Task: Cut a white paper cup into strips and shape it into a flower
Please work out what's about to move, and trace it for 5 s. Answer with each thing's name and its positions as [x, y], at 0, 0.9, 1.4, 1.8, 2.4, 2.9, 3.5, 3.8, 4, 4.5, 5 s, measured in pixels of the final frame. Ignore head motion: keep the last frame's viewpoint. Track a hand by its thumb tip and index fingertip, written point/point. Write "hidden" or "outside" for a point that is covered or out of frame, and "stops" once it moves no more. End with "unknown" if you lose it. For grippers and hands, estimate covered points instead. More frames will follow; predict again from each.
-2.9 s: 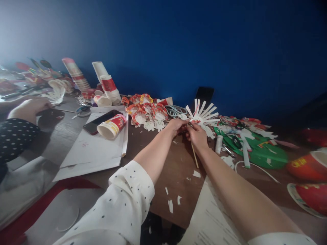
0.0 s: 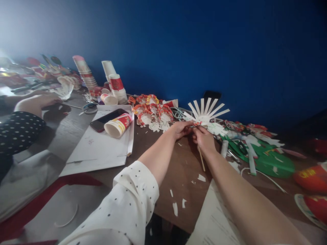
left hand: [194, 122]/[192, 123] [195, 123]/[193, 124] [196, 123]/[193, 125] [196, 123]/[193, 123] [196, 123]/[194, 122] [197, 123]/[194, 123] [197, 122]/[193, 124] [198, 121]/[195, 123] [197, 119]/[194, 122] [190, 119]/[188, 121] [187, 120]/[187, 122]
right hand: [192, 128]/[192, 129] [193, 128]/[193, 127] [192, 128]/[194, 126] [192, 129]/[194, 126] [192, 129]/[193, 125] [192, 129]/[193, 126] [193, 128]/[194, 126] [195, 128]/[197, 126] [198, 127]/[201, 126] [199, 125]/[202, 126] [194, 131]/[196, 128]

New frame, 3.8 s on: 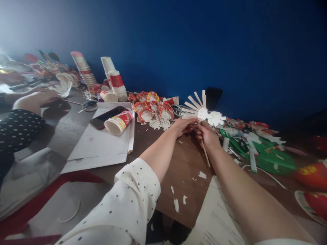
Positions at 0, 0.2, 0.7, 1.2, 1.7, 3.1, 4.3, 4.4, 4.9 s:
white paper cup flower on a wooden stick: [203, 115] [207, 115] [210, 116] [204, 121] [206, 124] [207, 119] stops
left hand: [199, 118]/[196, 120] [198, 117]/[195, 119] [191, 116]/[189, 118] [188, 118]/[188, 120] [191, 121]/[191, 123] [194, 122]/[194, 122] [193, 122]/[191, 121] stops
right hand: [196, 125]/[198, 123] [199, 124]/[203, 123] [200, 123]/[203, 123] [195, 129]/[197, 126] [194, 126]/[196, 124] [193, 125]/[193, 121] [192, 126]/[190, 122] stops

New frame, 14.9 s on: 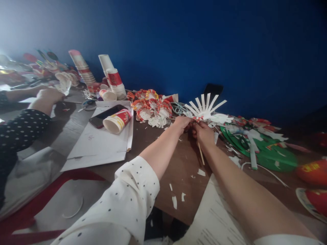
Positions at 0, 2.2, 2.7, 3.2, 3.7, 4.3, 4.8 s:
left hand: [195, 120]/[191, 121] [198, 117]/[192, 120] [197, 116]/[192, 120] [190, 107]/[187, 114] [183, 112]/[183, 112] [184, 115]/[185, 116] [191, 117]/[191, 118]

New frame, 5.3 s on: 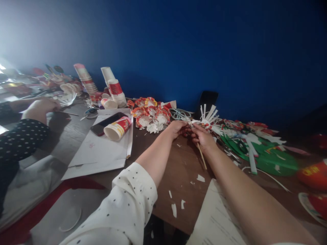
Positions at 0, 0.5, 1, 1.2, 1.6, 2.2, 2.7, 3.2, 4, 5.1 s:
right hand: [191, 129]/[192, 122] [190, 128]/[191, 122] [191, 129]/[191, 123] [191, 128]/[192, 124] [191, 129]/[192, 125] [190, 128]/[192, 124] [190, 128]/[188, 124] [190, 130]/[186, 130] [192, 130]/[188, 127] [190, 129]/[187, 124]

